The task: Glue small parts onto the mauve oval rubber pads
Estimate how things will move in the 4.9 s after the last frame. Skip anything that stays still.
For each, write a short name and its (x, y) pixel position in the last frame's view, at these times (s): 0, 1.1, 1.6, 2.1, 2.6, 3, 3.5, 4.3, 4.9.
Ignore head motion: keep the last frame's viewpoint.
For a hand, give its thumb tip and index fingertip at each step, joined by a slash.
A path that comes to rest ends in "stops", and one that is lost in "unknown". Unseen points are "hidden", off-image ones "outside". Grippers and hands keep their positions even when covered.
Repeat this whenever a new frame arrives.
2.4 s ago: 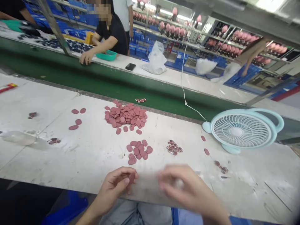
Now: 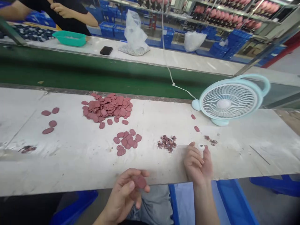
translucent glue bottle: (193, 148) (179, 185) (188, 169) (194, 158) (198, 151) stops
mauve oval rubber pad: (140, 182) (148, 181) (149, 182) (150, 183) (148, 182) (146, 182) (148, 182) (152, 187) (153, 184)
small red metal ornament: hidden hidden hidden hidden hidden (172, 146) (182, 156) (156, 184) (157, 181)
left hand: (136, 181)/(139, 173) (149, 186)/(149, 174) (149, 188)/(151, 175) (149, 187)/(150, 176) (147, 184)/(149, 175) (144, 183)/(146, 174) (146, 183)/(148, 176) (150, 190)/(150, 193) (152, 188)/(153, 190)
right hand: (203, 146)/(197, 142) (167, 183)/(169, 172) unknown

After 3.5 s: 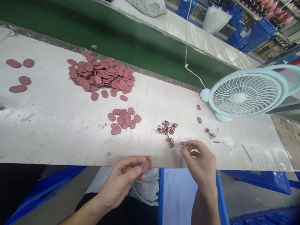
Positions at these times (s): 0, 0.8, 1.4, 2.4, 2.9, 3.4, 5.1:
translucent glue bottle: (201, 141) (201, 141) (201, 141) (201, 141) (201, 141) (201, 141) (186, 174)
mauve oval rubber pad: (145, 166) (150, 171) (152, 168) (167, 170) (165, 169) hidden hidden
small red metal ornament: (184, 144) (154, 168) (156, 165) (168, 170) (165, 169) hidden hidden
left hand: (143, 166)/(146, 160) (147, 173)/(146, 177) (149, 171)/(150, 174) unknown
right hand: (181, 146)/(183, 145) (154, 175)/(152, 171) (155, 172)/(154, 167) (163, 166)/(163, 167) (160, 164)/(159, 167) (224, 173)/(196, 169) (189, 180)/(172, 169)

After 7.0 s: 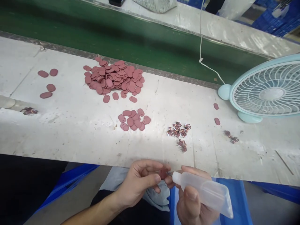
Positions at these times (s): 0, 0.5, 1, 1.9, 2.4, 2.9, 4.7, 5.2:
translucent glue bottle: (204, 191) (205, 195) (207, 198) (218, 150) stops
mauve oval rubber pad: (164, 173) (163, 173) (162, 174) (151, 166) (158, 170) (162, 174) (178, 173) (177, 174)
small red metal ornament: hidden hidden hidden (184, 147) (178, 176) (168, 172) (179, 172) (178, 173)
left hand: (162, 176)/(164, 168) (161, 178)/(162, 168) (161, 177)/(162, 168) (148, 168)/(149, 161) (156, 175)/(156, 168) (158, 182)/(158, 172) unknown
right hand: (188, 183)/(186, 170) (187, 187)/(186, 171) (189, 193)/(185, 173) (183, 151)/(186, 146) (177, 178)/(177, 172) (166, 178)/(163, 172) (180, 173)/(178, 171) (177, 169)/(177, 170)

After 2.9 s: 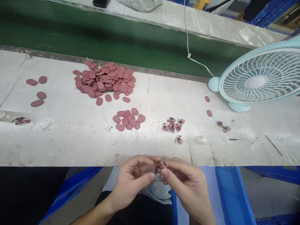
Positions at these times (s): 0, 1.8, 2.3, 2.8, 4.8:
mauve oval rubber pad: (158, 167) (178, 167) (177, 168) hidden hidden
mauve oval rubber pad: hidden hidden hidden (145, 163) (163, 172)
small red metal ornament: (163, 165) (179, 166) (178, 167) hidden hidden
right hand: (162, 171)/(158, 165) (179, 167)/(178, 166) (177, 163)/(177, 164) (248, 156)/(220, 140) unknown

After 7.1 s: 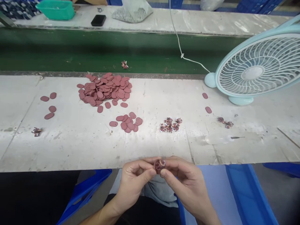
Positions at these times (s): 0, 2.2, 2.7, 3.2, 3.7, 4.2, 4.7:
translucent glue bottle: (213, 139) (213, 139) (213, 139) (213, 139) (213, 139) (215, 152) (198, 172)
mauve oval rubber pad: (158, 166) (178, 167) (180, 167) (186, 172) hidden hidden hidden
mauve oval rubber pad: hidden hidden hidden hidden (134, 128) (131, 147) (151, 166)
small red metal ornament: (161, 164) (180, 167) (181, 167) (187, 172) hidden hidden hidden
right hand: (163, 172)/(159, 166) (180, 174)/(176, 169) (183, 173)/(178, 173) (201, 176)/(196, 182) (225, 146)/(210, 133) (230, 151)/(212, 142) (195, 177)/(184, 160)

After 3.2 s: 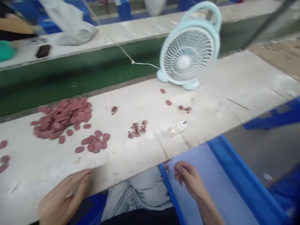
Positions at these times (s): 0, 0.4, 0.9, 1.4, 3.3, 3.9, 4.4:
translucent glue bottle: (175, 129) (175, 129) (171, 141) (152, 168) (142, 182) (131, 184) (148, 141)
mauve oval rubber pad: hidden (99, 146) (89, 169) (112, 181) (113, 180) (113, 181) (110, 181)
right hand: (178, 165)/(177, 173) (182, 131)/(170, 124) (178, 136)/(163, 134) (143, 176)/(139, 162) (121, 194)/(127, 168) (116, 186)/(124, 169) (166, 137)/(152, 132)

